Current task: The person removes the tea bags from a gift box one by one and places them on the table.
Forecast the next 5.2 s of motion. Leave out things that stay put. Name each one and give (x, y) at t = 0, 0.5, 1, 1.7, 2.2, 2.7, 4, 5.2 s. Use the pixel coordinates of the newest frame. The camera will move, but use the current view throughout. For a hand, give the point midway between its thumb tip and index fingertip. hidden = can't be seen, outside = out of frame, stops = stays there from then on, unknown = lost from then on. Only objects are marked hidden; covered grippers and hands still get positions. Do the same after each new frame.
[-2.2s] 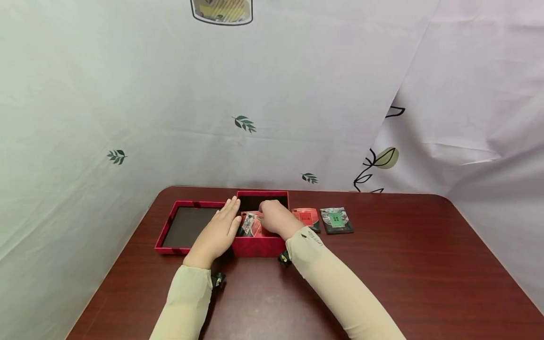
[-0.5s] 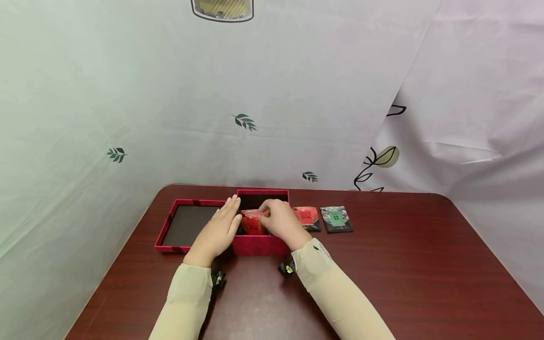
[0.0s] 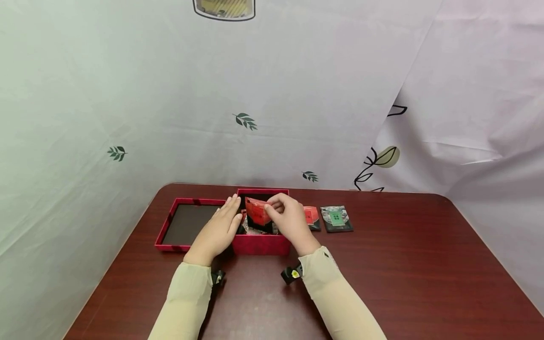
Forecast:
red and black tea bag: (258, 214) (269, 205) (289, 203) (310, 203) (326, 204) (347, 204) (364, 215) (365, 220)
right hand: (261, 208) (279, 196) (300, 190) (321, 189) (336, 190) (356, 190) (370, 202) (355, 200)

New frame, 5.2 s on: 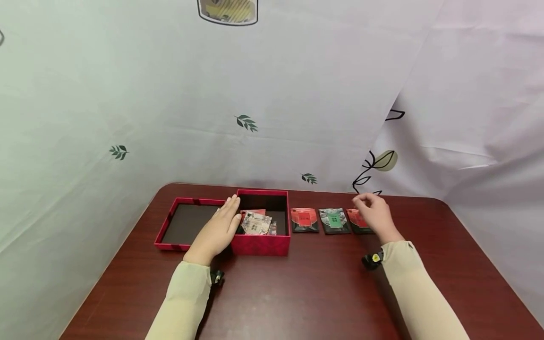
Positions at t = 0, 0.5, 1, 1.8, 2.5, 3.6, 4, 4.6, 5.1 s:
beige and black tea bag: (257, 225) (257, 225) (257, 225) (257, 225) (252, 224) (254, 218) (258, 214) (271, 210) (288, 210)
right hand: (353, 202) (304, 204) (270, 205) (255, 208) (259, 224) (253, 210) (258, 206) (277, 199) (297, 198)

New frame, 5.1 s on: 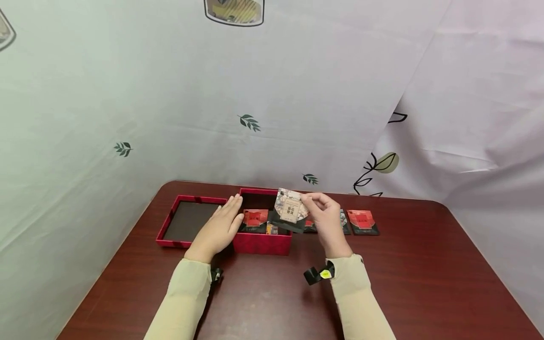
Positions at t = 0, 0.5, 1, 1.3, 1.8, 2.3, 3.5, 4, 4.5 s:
beige and black tea bag: (290, 210) (306, 218) (317, 222) (315, 227) (309, 240) (308, 244) (304, 246) stops
right hand: (299, 198) (314, 203) (322, 208) (318, 215) (310, 228) (309, 232) (310, 220) (296, 215) (269, 207)

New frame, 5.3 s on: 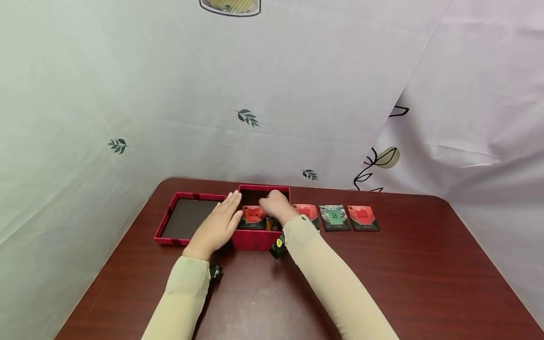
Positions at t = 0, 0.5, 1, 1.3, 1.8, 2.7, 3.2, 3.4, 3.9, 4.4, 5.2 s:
red and black tea bag: (253, 216) (253, 216) (252, 214) (252, 213) (253, 211) (264, 204) (277, 208) (287, 207) (312, 216) (325, 225) (339, 242)
right hand: (258, 204) (257, 207) (258, 210) (254, 212) (256, 211) (268, 201) (287, 206) (298, 207) (324, 216) (336, 224) (348, 242)

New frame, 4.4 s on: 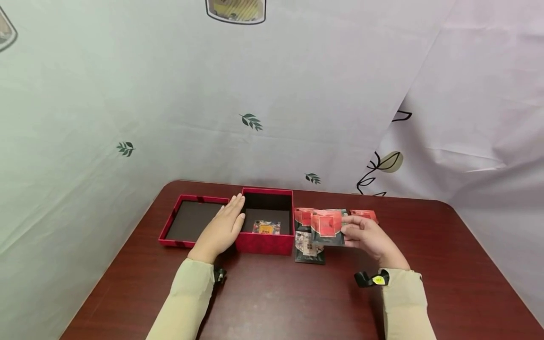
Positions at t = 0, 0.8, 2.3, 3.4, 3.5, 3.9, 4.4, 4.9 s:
red and black tea bag: (327, 228) (342, 244) stops
right hand: (338, 227) (351, 246) (336, 224) (266, 204) (264, 204) (262, 209) (260, 218) (264, 223)

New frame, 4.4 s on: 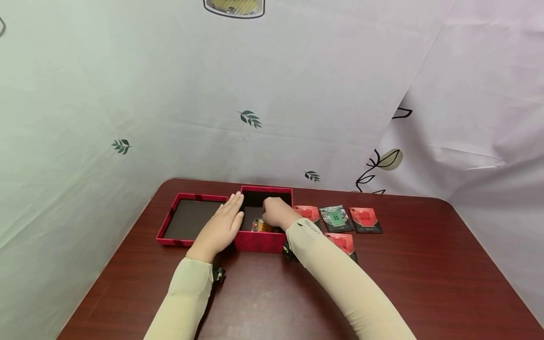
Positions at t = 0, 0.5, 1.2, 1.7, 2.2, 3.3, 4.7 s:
orange-label tea bag: (263, 226) (261, 226) (260, 225) (255, 222) (260, 217) (294, 211) (365, 231)
right hand: (259, 216) (263, 222) (262, 217) (255, 213) (261, 206) (301, 197) (365, 209)

